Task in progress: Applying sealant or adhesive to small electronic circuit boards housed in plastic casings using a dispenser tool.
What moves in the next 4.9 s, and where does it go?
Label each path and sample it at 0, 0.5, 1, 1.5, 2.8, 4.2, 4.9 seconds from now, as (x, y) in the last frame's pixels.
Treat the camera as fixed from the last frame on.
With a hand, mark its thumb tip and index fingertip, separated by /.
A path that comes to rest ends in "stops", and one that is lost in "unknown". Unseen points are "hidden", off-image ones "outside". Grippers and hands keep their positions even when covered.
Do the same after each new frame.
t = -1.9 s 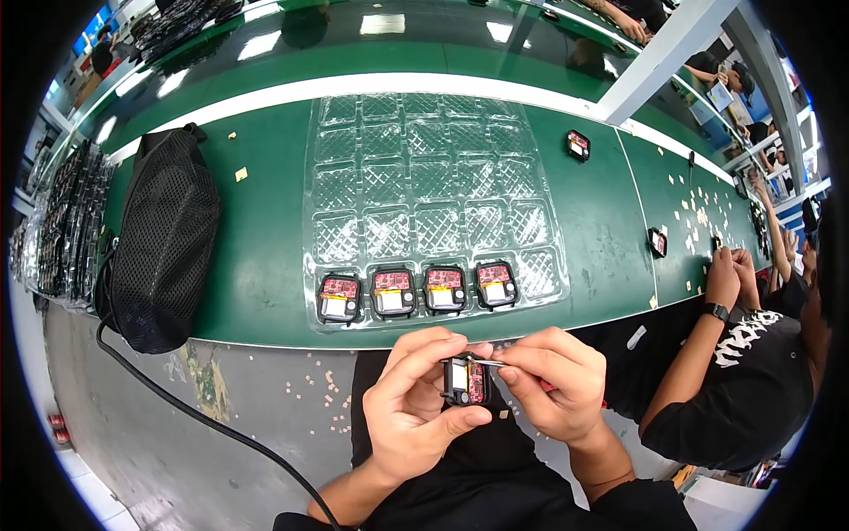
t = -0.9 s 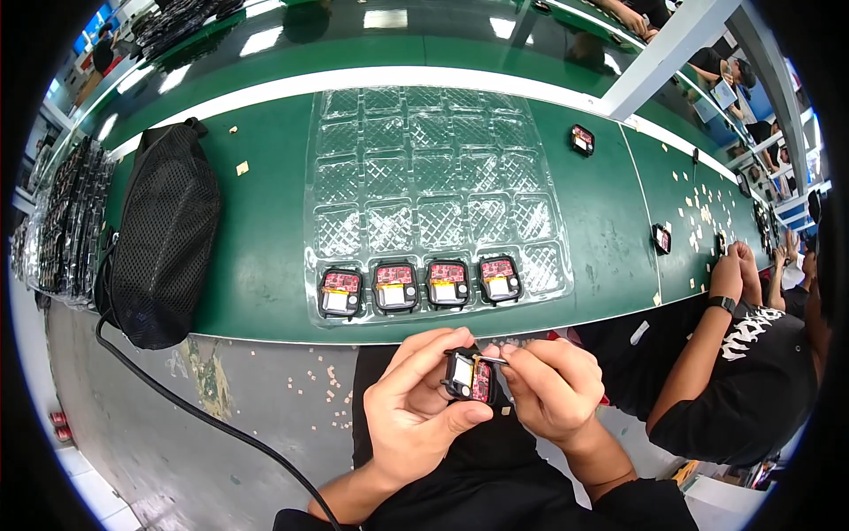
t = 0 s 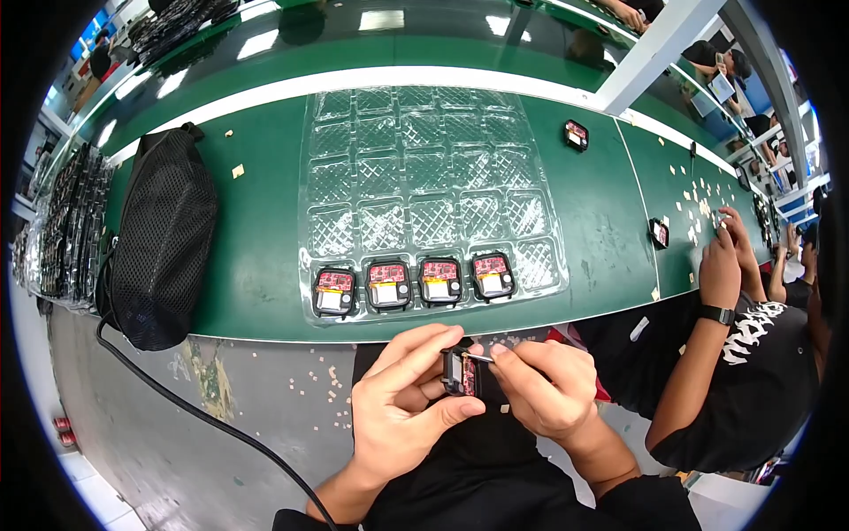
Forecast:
metal tweezers: (486, 360) (487, 358) (486, 360) (598, 290) (590, 371) (488, 354) (592, 288)
black casing with red circuit board: (462, 373) (457, 372) (466, 374) (490, 367) (540, 267) stops
black casing with red circuit board: hidden hidden (620, 229) (620, 229) (551, 330) (461, 375) (362, 304)
left hand: (480, 404)/(457, 328) (480, 406)/(457, 329) (487, 404)/(462, 329) (514, 404)/(481, 333) (553, 358)/(541, 319) (478, 413)/(446, 334) (390, 328)/(323, 282)
right hand: (492, 366)/(496, 350) (494, 367)/(498, 348) (498, 366)/(501, 349) (585, 298)/(598, 275) (536, 372)/(565, 325) (499, 361)/(498, 346) (584, 285)/(589, 272)

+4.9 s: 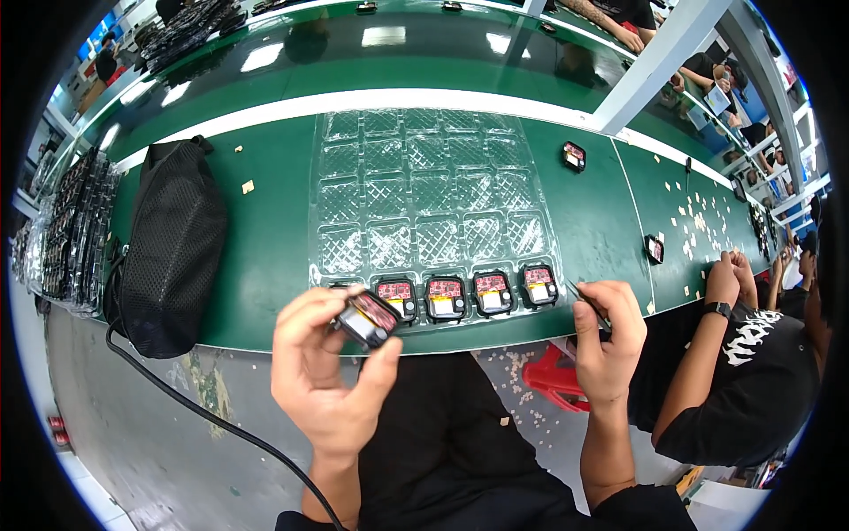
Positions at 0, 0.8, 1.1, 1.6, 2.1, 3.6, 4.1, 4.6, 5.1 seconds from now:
metal tweezers: (586, 303) (631, 269) (623, 290) (529, 401) (482, 375) (479, 371) stops
black casing with red circuit board: (369, 320) (340, 252) stops
black casing with red circuit board: (654, 250) (642, 251) (617, 270) (484, 380) (442, 387) stops
left hand: (395, 343)/(331, 299) (357, 285)/(344, 264) (372, 294)/(358, 260) (512, 390)/(480, 362) (466, 447)/(416, 347) (480, 434)/(437, 354) (480, 432)/(438, 352) (466, 433)/(437, 350) (459, 427)/(441, 352)
right hand: (579, 300)/(583, 287) (625, 261)/(644, 258) (608, 286)/(627, 281) (478, 417)/(502, 380) (487, 377)/(496, 361) (490, 376)/(495, 363) (497, 373)/(494, 362) (503, 380)/(495, 363) (501, 387)/(491, 366)

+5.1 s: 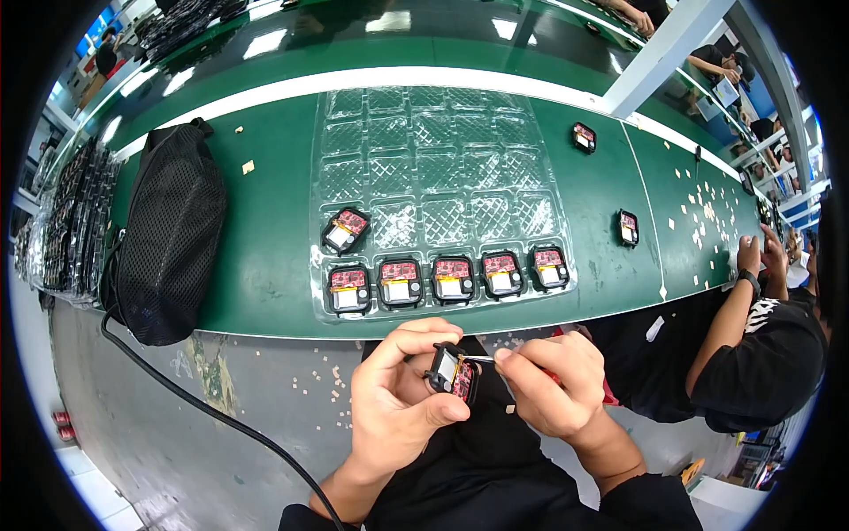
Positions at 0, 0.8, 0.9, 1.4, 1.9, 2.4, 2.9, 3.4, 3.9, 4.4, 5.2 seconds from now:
metal tweezers: (483, 358) (481, 361) (482, 361) (628, 257) (633, 258) (635, 255) (635, 255) (634, 255) (633, 256) (634, 254) (604, 278)
black casing with red circuit board: (454, 374) (453, 377) (453, 378) (402, 287) (396, 227) (396, 226) (396, 226) (402, 227) (410, 224) (402, 228) (398, 225)
black casing with red circuit board: (626, 227) (626, 227) (626, 227) (626, 227) (626, 227) (626, 227) (626, 227) (626, 227) (626, 227) (627, 226) (571, 253)
left hand: (469, 415)/(450, 335) (470, 417)/(445, 337) (475, 421)/(444, 338) (444, 305)/(398, 282) (421, 259)/(386, 227) (344, 250)/(344, 234) (355, 248)/(363, 224) (392, 255)/(399, 238) (414, 256)/(415, 230) (408, 257)/(414, 233) (392, 252)/(408, 238)
right hand: (511, 373)/(502, 351) (496, 369)/(498, 355) (497, 369)/(499, 355) (627, 260)/(632, 246) (623, 249)/(635, 234) (625, 249)/(634, 235) (626, 249)/(634, 233) (625, 249)/(633, 235) (624, 248)/(634, 233) (623, 248)/(634, 234) (579, 268)/(579, 246)

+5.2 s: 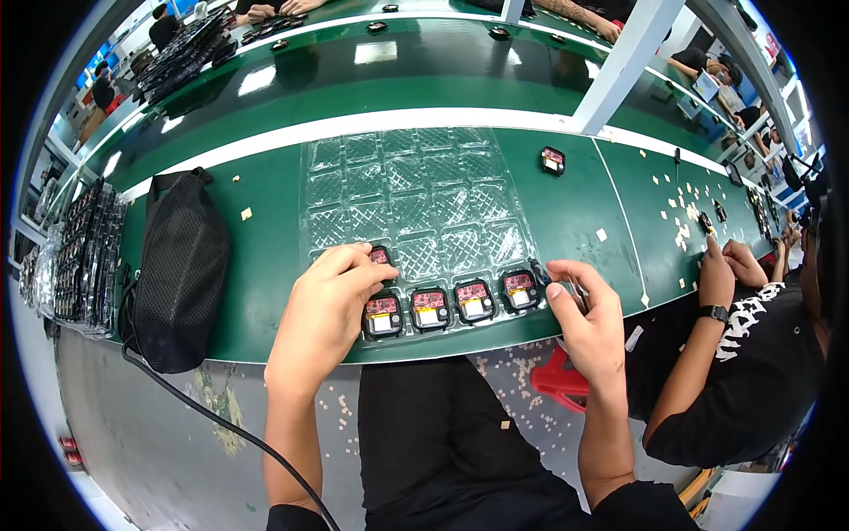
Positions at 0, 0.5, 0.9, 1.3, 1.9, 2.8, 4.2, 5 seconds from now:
metal tweezers: (578, 295) (556, 363) (521, 439) (512, 455) (472, 383) (470, 380) (568, 207) (547, 287)
black casing with red circuit board: (378, 262) (373, 261) (361, 268) stops
black casing with red circuit board: (541, 275) (547, 303) (461, 391) (445, 418) (426, 393) (437, 398) (413, 274) (404, 267)
black casing with red circuit board: (552, 161) (552, 161) (552, 161) (552, 161) (552, 161) (552, 161) (552, 161) (535, 280)
left hand: (375, 285)/(388, 273) (378, 292)/(388, 272) (423, 428)/(447, 329) (403, 412)/(463, 385) (436, 428)/(413, 354) (456, 437)/(430, 370) (441, 307)/(421, 275) (474, 376)/(468, 363)
right hand: (552, 287)/(552, 267) (547, 326)/(563, 291) (468, 411)/(493, 375) (473, 416)/(475, 398) (489, 381)/(479, 369) (482, 386)/(479, 370) (557, 221)/(572, 190) (537, 306)/(553, 300)

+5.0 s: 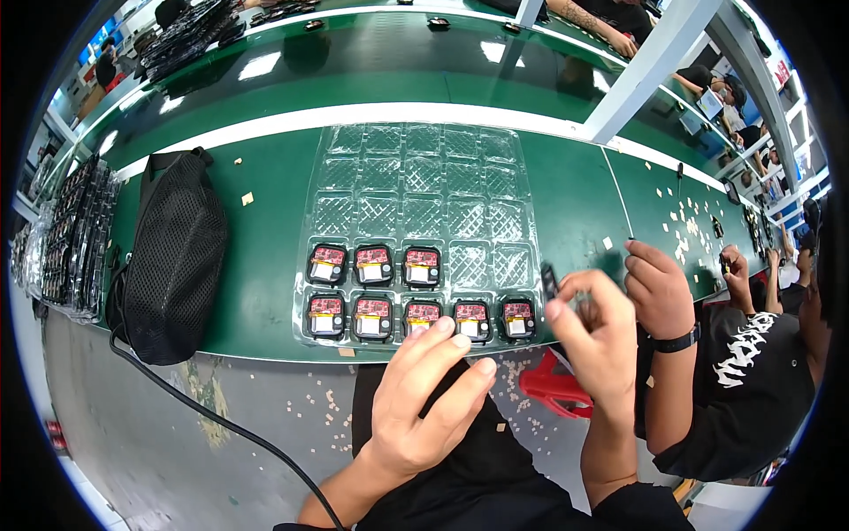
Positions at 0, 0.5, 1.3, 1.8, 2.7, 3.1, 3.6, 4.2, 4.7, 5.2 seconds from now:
metal tweezers: (560, 292) (533, 368) (485, 371) (487, 377) (493, 375) (572, 330) (622, 280) (600, 328) (587, 381) (541, 385)
black casing with red circuit board: (549, 284) (522, 318) (457, 388) (455, 393) (474, 393) (467, 371) (468, 272) stops
black casing with red circuit board: hidden (619, 263) (619, 263) (619, 263) (619, 263) (619, 263) (619, 261) (560, 311) (529, 362) (480, 380)
left hand: (484, 378)/(484, 365) (498, 402)/(497, 384) (444, 422)/(443, 347) (442, 424)/(447, 348) (461, 417)/(457, 347) (474, 404)/(453, 345) (474, 301)/(472, 271) (476, 295)/(472, 273) (521, 385)/(519, 327) (477, 420)/(469, 332)
right hand: (547, 309)/(563, 305) (500, 398)/(498, 380) (512, 380)/(503, 364) (498, 387)/(501, 371) (510, 385)/(506, 372) (562, 329)/(569, 313) (613, 273)/(629, 265) (562, 332)/(569, 300) (516, 391)/(560, 338) (489, 429)/(529, 357)

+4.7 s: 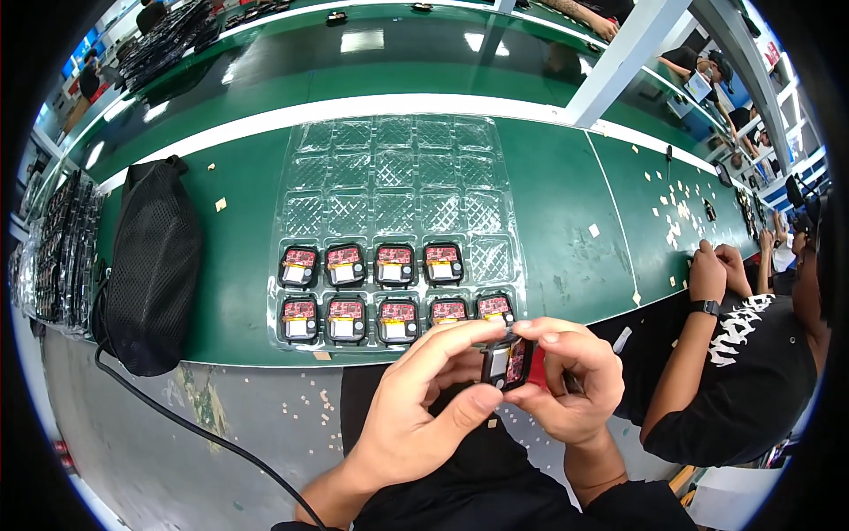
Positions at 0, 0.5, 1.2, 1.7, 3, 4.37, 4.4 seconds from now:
metal tweezers: (570, 381) (520, 387) (467, 365) (470, 369) (520, 361) (603, 250) (603, 249)
black casing with red circuit board: (507, 362) (454, 383) (447, 383) (448, 383) (456, 394) (497, 254) (497, 254)
left hand: (497, 388)/(494, 326) (446, 429)/(442, 332) (434, 428)/(433, 334) (435, 429)/(437, 336) (465, 442)/(445, 364) (373, 364)/(332, 335) (376, 366)/(332, 337)
right hand: (495, 392)/(538, 336) (467, 433)/(506, 358) (493, 373)/(488, 365) (489, 375)/(487, 364) (508, 379)/(518, 360) (581, 246)/(604, 224) (581, 246)/(604, 224)

